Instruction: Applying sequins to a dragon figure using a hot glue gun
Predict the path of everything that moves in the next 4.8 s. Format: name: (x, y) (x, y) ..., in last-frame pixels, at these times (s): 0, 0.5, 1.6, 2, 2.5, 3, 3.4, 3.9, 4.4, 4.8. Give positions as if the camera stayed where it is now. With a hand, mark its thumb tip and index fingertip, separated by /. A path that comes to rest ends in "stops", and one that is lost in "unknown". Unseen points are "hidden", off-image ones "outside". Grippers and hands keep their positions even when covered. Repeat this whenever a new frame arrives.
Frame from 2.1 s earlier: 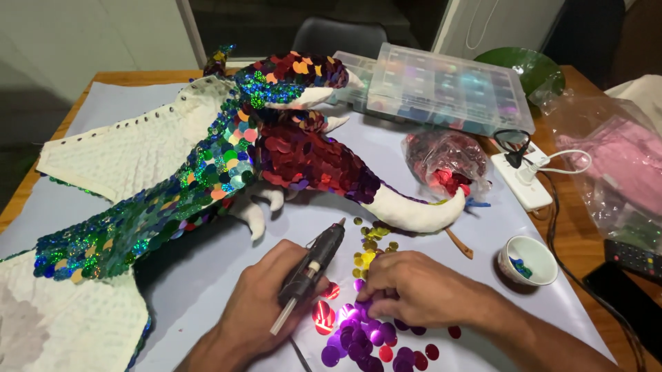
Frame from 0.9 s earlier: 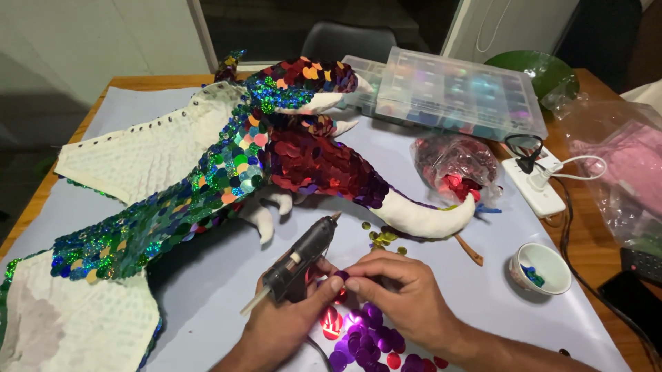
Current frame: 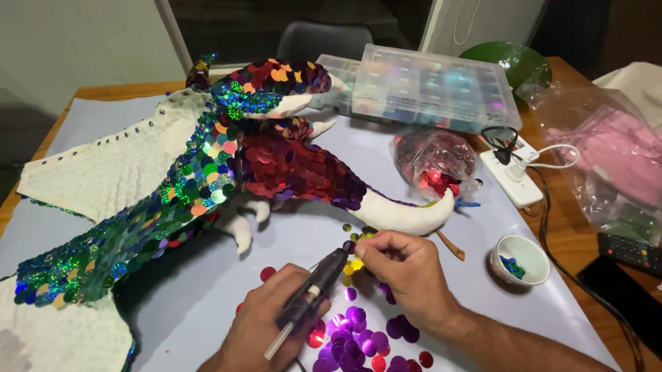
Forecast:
black hot glue gun: (313, 290) (312, 290) (307, 280) (309, 282) (307, 281) (299, 277) (298, 274) (287, 268) stops
small purple sequin: (350, 247) (349, 247) (346, 213) (345, 211) (347, 208) hidden hidden hidden hidden hidden
left hand: (327, 305)/(328, 294) (327, 305)/(327, 299) (317, 298)/(311, 293) (319, 299)/(308, 298) (316, 296)/(309, 299) (310, 290)/(303, 292) (309, 289)/(303, 291) (302, 281)/(295, 276) stops
right hand: (359, 248)/(355, 252) (358, 249)/(356, 254) (343, 218)/(353, 228) (342, 217)/(358, 235) (349, 215)/(347, 214) (351, 216)/(368, 156) (352, 215)/(367, 157) (357, 296)/(355, 293) (350, 318)/(354, 312) (354, 329)/(352, 314)

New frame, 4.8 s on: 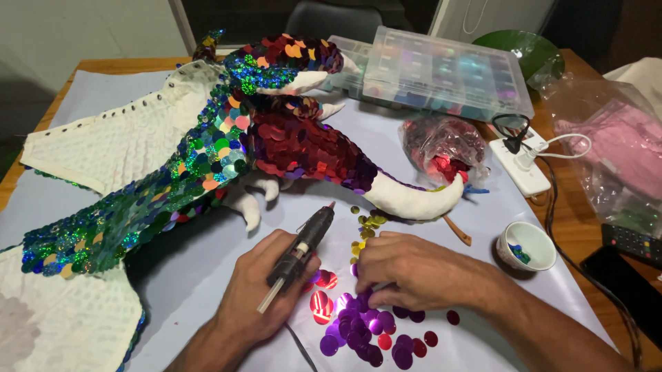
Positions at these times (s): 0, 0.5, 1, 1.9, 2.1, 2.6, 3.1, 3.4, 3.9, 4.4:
black hot glue gun: (301, 248) (316, 263) (316, 272) (308, 257) (321, 262) (325, 264) (321, 267) (321, 267) (302, 252) (314, 254)
small purple sequin: (364, 296) (354, 279) (343, 286) (344, 246) (365, 222) (358, 228) (358, 226) (358, 226) (365, 215) (357, 205)
left hand: (315, 261)/(306, 260) (338, 284)/(331, 272) (340, 289)/(332, 275) (330, 268)/(324, 262) (335, 278)/(325, 266) (335, 282)/(328, 277) (333, 281)/(331, 277) (334, 282)/(329, 282) (315, 265)/(299, 265) (317, 270)/(310, 270)
right hand: (363, 309)/(360, 294) (355, 274)/(349, 263) (343, 280)/(345, 265) (353, 247)/(347, 249) (373, 223)/(370, 223) (366, 229)/(360, 230) (367, 229)/(361, 227) (367, 228)/(362, 226) (365, 216)/(375, 225) (352, 216)/(360, 220)

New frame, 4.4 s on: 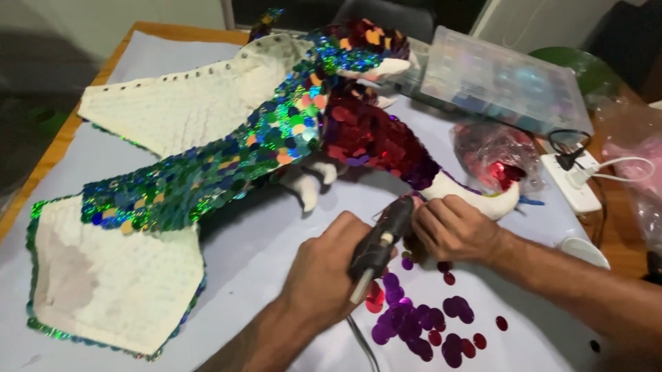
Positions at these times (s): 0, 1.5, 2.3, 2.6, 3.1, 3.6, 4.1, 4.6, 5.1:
right hand: (412, 207)/(417, 212) (421, 203)/(432, 203) (412, 196)/(442, 142) (412, 197)/(445, 138) (455, 196)/(453, 126) (482, 132)/(453, 62) (441, 207)/(445, 136) (412, 200)/(433, 155) (420, 196)/(433, 157)

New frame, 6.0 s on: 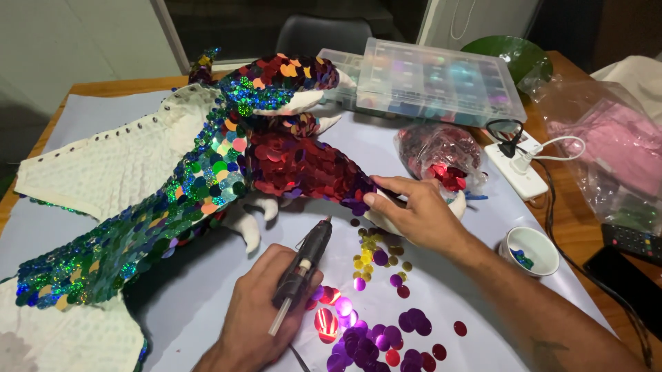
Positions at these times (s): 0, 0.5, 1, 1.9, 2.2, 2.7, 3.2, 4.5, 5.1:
right hand: (369, 199)/(371, 177) (358, 217)/(373, 173) (359, 216)/(373, 176) (357, 215)/(371, 177) (355, 215)/(370, 179) (362, 230)/(374, 174) (357, 215)/(370, 176) (358, 221)/(377, 170) (366, 297)/(358, 280)

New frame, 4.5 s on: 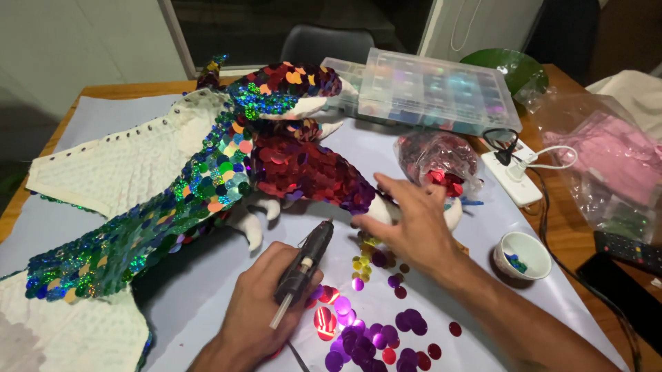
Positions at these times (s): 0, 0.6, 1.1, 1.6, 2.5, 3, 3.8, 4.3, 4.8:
black hot glue gun: (304, 263) (306, 266) (308, 270) (312, 276) (311, 274) (308, 274) (318, 278) (322, 297) (354, 324)
small purple sequin: hidden hidden hidden hidden hidden (349, 315) (349, 284) (344, 289) (342, 272)
left hand: (319, 275)/(309, 268) (321, 282)/(316, 274) (324, 286)/(317, 278) (332, 294)/(321, 283) (327, 289)/(314, 279) (333, 292)/(320, 283) (348, 296)/(341, 282) (327, 291)/(327, 278) (350, 299)/(346, 285)
right hand: (357, 223)/(376, 175) (363, 297)/(356, 280) (360, 296)/(360, 288) (376, 308)/(358, 285) (355, 342)/(350, 331) (358, 317)/(345, 311) (352, 276)/(341, 273) (344, 288)/(342, 283) (345, 285)/(342, 273)

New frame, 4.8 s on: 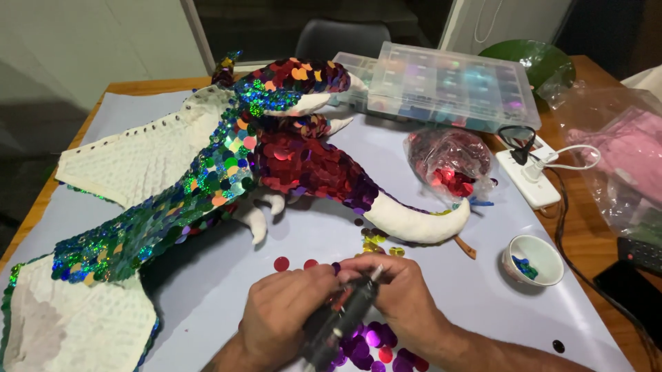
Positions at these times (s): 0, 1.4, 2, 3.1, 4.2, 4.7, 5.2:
black hot glue gun: (341, 319) (318, 276) (321, 274) (311, 274) stops
small purple sequin: (335, 268) (360, 240) (369, 228) (379, 186) (378, 188) hidden hidden
left hand: (339, 294)/(336, 280) (332, 292)/(340, 281) (335, 294)/(335, 281) (332, 285)/(337, 289) (330, 287)/(331, 278) (332, 294)/(328, 278) (325, 288)/(331, 278)
right hand: (340, 281)/(338, 268) (372, 243)/(361, 239) (380, 230)/(373, 232) (384, 192)/(382, 186) (407, 203)/(382, 190) (382, 193)/(381, 187) (384, 202)/(385, 181)

